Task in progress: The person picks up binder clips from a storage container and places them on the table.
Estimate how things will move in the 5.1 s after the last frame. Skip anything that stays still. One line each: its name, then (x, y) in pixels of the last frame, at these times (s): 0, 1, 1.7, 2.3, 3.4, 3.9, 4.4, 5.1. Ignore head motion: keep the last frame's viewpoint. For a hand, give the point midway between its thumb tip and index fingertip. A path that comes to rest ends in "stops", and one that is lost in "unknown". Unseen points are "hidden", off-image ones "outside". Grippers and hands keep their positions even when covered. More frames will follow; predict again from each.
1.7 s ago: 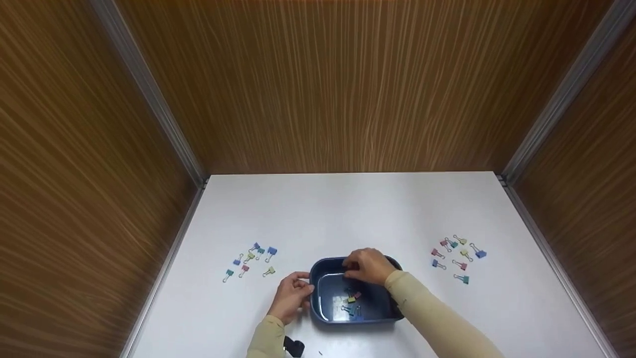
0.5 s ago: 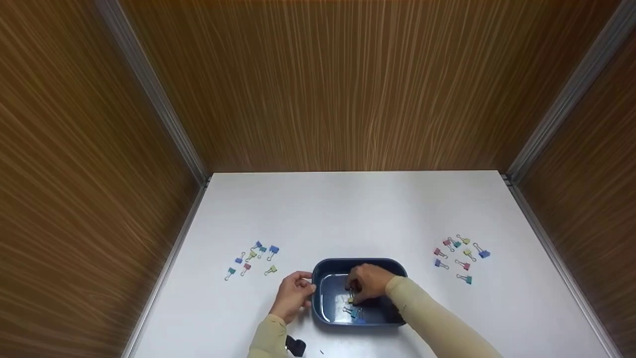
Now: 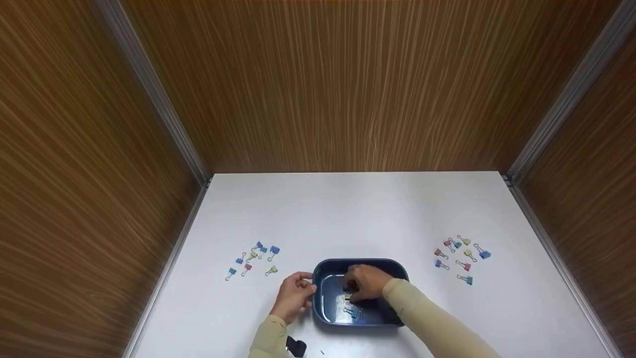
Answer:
yellow binder clip: (348, 297) (342, 291) (338, 291) (339, 271) (408, 241) (416, 253) hidden hidden
right hand: (354, 293) (350, 287) (344, 290) (344, 270) (413, 240) (420, 251) (423, 247) (398, 232)

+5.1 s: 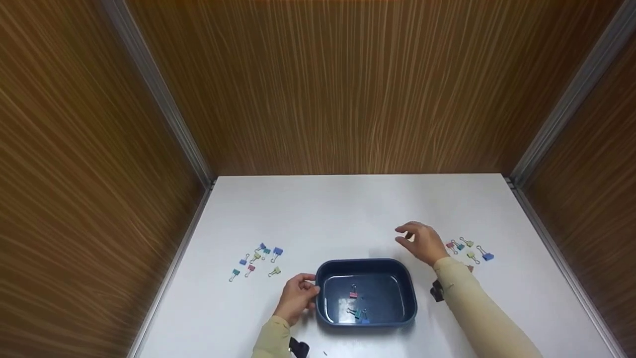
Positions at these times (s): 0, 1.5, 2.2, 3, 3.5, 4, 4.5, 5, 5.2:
pink binder clip: (353, 295) (353, 295) (353, 295) (342, 295) (341, 295) (339, 284) (350, 258) (383, 233) (398, 230)
right hand: (401, 233) (356, 268) (357, 284) (347, 293) (347, 294) (343, 284) (352, 259) (385, 233) (401, 229)

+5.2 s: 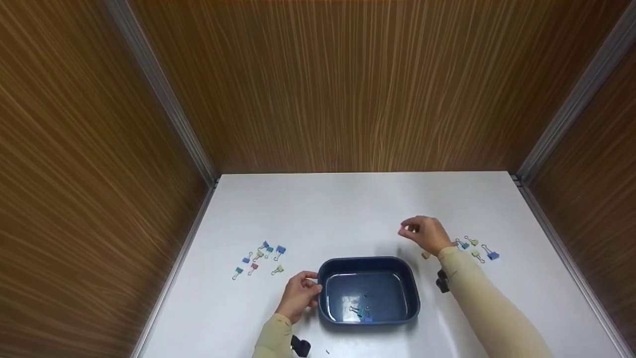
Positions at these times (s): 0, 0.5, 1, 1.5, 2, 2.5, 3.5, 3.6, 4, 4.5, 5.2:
pink binder clip: (401, 229) (426, 238) (429, 243) hidden hidden hidden (434, 243) stops
right hand: (405, 228) (431, 234) (436, 239) (440, 241) (439, 232) (431, 226) (370, 251) (367, 253) (357, 279) (362, 303) (356, 304)

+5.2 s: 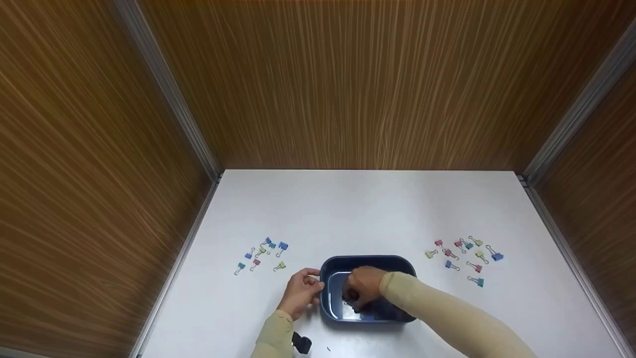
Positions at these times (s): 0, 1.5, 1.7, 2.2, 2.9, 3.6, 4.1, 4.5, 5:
teal binder clip: (356, 307) (351, 287) (349, 282) (350, 268) (375, 240) (413, 252) (434, 270) stops
right hand: (358, 302) (355, 284) (354, 279) (355, 266) (379, 240) (417, 250) (438, 269) (441, 267) (442, 256)

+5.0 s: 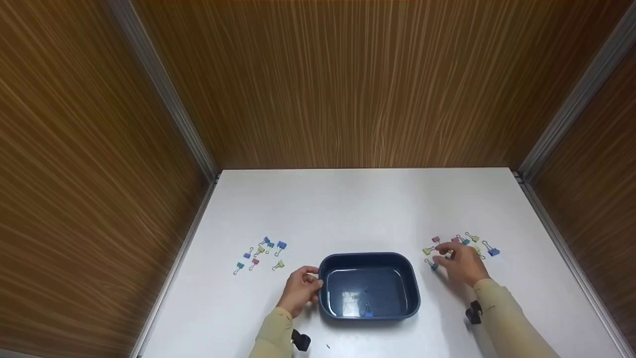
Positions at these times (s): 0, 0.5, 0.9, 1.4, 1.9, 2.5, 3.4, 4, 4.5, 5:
blue binder clip: (369, 314) (369, 314) (369, 314) (369, 314) (369, 314) (364, 312) (357, 309) (346, 303) (341, 298) (339, 296)
right hand: (439, 252) (416, 241) (392, 249) (371, 272) (368, 299) (366, 308) (361, 304) (353, 301) (347, 296) (346, 294)

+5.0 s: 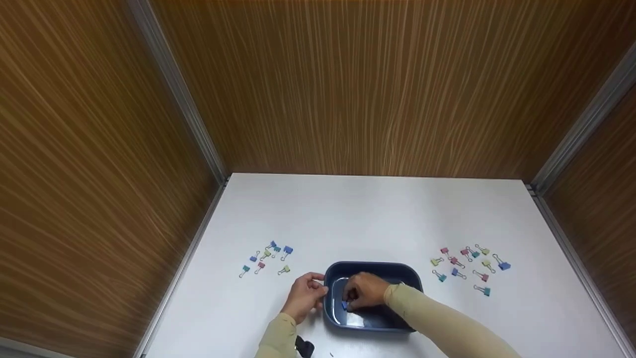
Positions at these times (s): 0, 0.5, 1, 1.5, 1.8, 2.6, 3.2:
blue binder clip: (345, 304) (348, 294) (363, 269) (410, 249) (433, 248) (434, 245) (427, 244)
right hand: (352, 302) (355, 292) (370, 269) (415, 250) (437, 250) (440, 245) (439, 242)

